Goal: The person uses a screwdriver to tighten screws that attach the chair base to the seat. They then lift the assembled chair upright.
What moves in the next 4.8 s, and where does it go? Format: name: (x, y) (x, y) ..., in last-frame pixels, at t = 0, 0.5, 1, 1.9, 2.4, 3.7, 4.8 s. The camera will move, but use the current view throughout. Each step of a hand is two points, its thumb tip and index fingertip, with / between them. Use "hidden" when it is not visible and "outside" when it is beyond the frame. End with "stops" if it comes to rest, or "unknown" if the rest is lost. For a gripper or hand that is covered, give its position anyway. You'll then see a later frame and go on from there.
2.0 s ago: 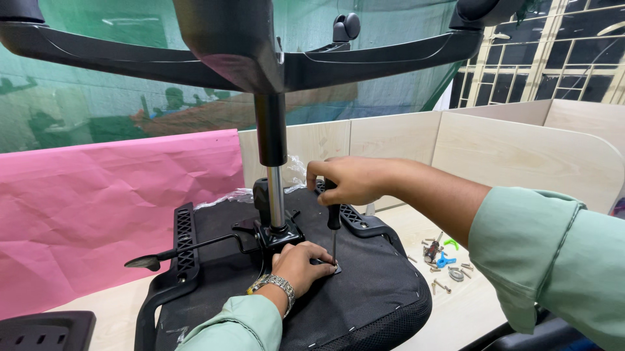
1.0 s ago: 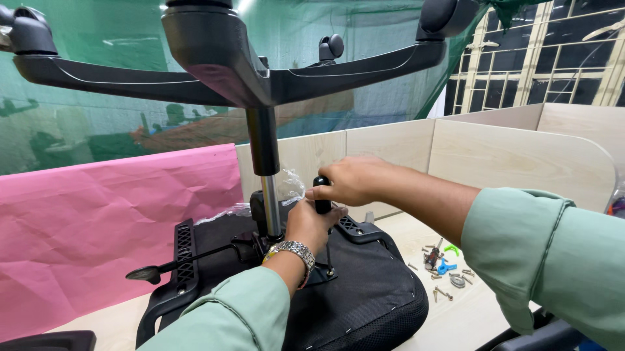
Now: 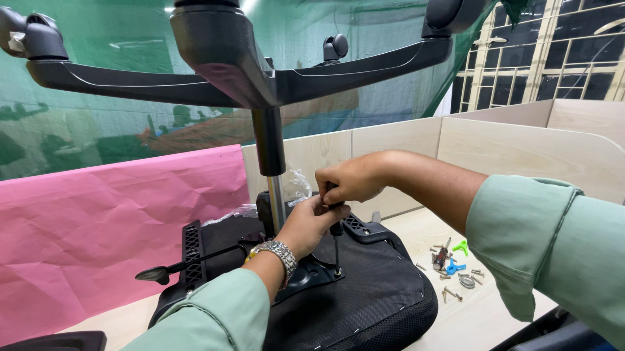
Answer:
left hand: (349, 211)/(344, 209) (354, 215)/(343, 204) (349, 218)/(345, 217) (341, 213)/(337, 210) (345, 211)/(342, 206) (343, 222)/(331, 219) (342, 220)/(341, 221)
right hand: (325, 203)/(329, 194) (314, 199)/(326, 192) (309, 198)/(323, 190) (313, 203)/(320, 192) (319, 196)/(328, 184) (308, 204)/(314, 194) (316, 203)/(303, 183)

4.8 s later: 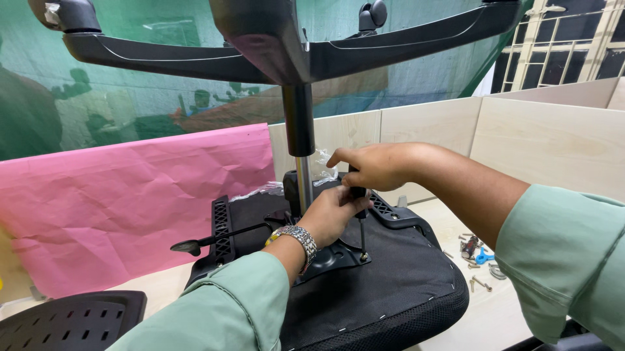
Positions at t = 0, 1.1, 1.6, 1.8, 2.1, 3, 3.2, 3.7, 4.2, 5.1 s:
left hand: (370, 200)/(368, 201) (372, 202)/(358, 193) (368, 201)/(359, 199) (372, 205)/(360, 199) (373, 203)/(359, 199) (372, 202)/(360, 198) (366, 195)/(363, 195) (376, 196)/(358, 194) (373, 193)/(367, 196) (378, 195)/(369, 197)
right hand: (343, 181)/(330, 161) (335, 180)/(347, 172) (331, 184)/(349, 171) (333, 178)/(352, 173) (347, 183)/(355, 173) (344, 192)/(339, 179) (345, 191)/(336, 180) (342, 185)/(327, 173) (338, 181)/(319, 159) (338, 177)/(331, 154)

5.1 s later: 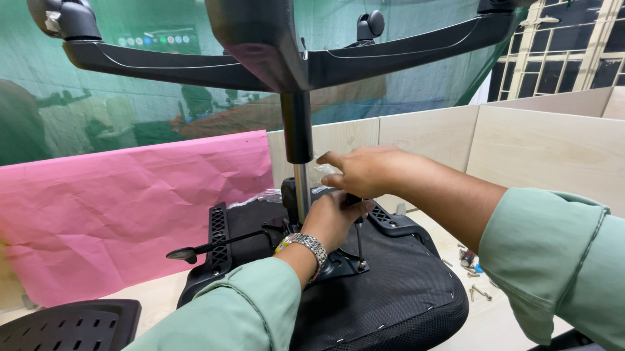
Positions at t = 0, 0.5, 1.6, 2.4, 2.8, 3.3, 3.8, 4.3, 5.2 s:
right hand: (330, 184)/(324, 162) (345, 190)/(311, 164) (330, 182)/(332, 161) (324, 178)/(341, 178) (340, 184)/(335, 167) (336, 181)/(344, 174) (341, 177)/(358, 175) (355, 190)/(324, 174) (351, 185)/(318, 157)

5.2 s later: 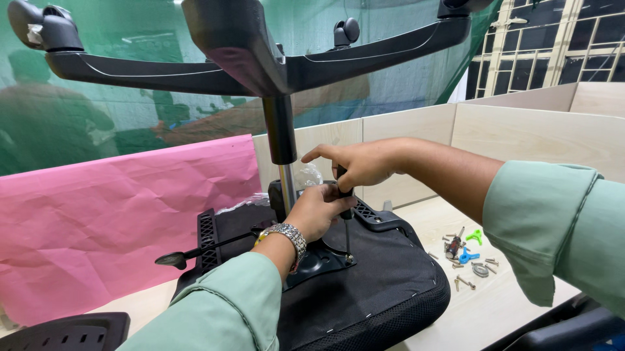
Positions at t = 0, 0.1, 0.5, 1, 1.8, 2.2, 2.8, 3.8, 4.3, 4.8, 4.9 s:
right hand: (340, 183)/(308, 158) (330, 176)/(310, 162) (340, 187)/(304, 166) (323, 183)/(316, 163) (334, 189)/(323, 183) (330, 183)/(319, 172) (320, 177)/(332, 173) (323, 181)/(313, 167) (332, 186)/(301, 157) (330, 183)/(326, 171) (332, 183)/(317, 171)

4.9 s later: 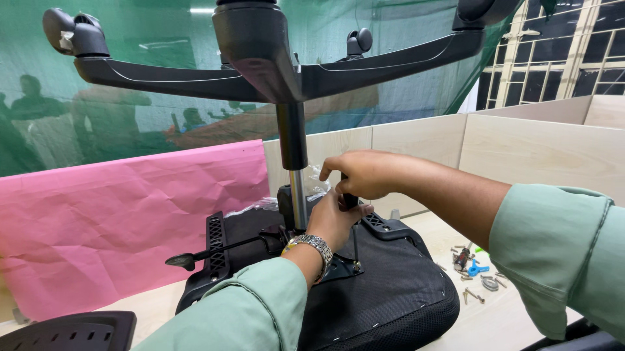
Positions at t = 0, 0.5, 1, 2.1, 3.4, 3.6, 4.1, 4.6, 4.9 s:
left hand: (371, 208)/(355, 204) (357, 201)/(355, 204) (364, 206)/(350, 200) (358, 199)/(353, 202) (364, 202)/(349, 202) (363, 206)/(348, 205) (362, 213)/(350, 218) (366, 215)/(353, 215) (358, 211)/(355, 208)
right hand: (341, 191)/(326, 178) (340, 193)/(315, 180) (335, 188)/(328, 181) (338, 195)/(311, 175) (328, 185)/(318, 175) (337, 189)/(312, 172) (319, 192)/(316, 175) (336, 189)/(312, 170) (339, 195)/(308, 175)

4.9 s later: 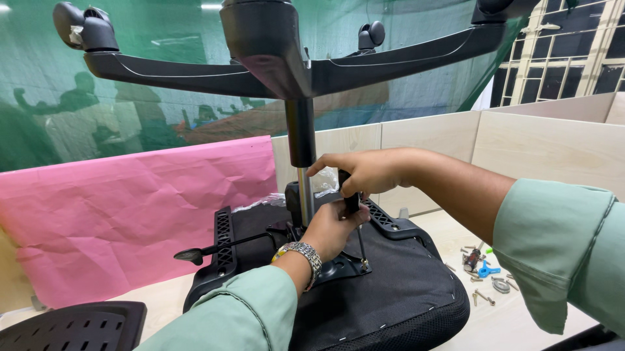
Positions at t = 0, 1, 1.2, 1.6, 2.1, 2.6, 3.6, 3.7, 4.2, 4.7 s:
black-handled screwdriver: (355, 214) (359, 212) (359, 214) (354, 216) (354, 217) (330, 195) (340, 242) (340, 243) (341, 240) (346, 244)
left hand: (367, 211)/(364, 208) (370, 212)/(366, 209) (369, 209)/(365, 210) (369, 208)/(358, 207) (368, 212)/(348, 214) (345, 197)/(335, 197) (348, 250)/(342, 251) (349, 250)/(342, 253) (349, 248)/(344, 250) (353, 251)/(344, 259)
right hand: (348, 195)/(317, 174) (355, 191)/(322, 166) (342, 185)/(328, 164) (344, 191)/(336, 180) (336, 187)/(320, 174) (360, 211)/(363, 220) (362, 255)/(367, 254) (359, 261)/(374, 258) stops

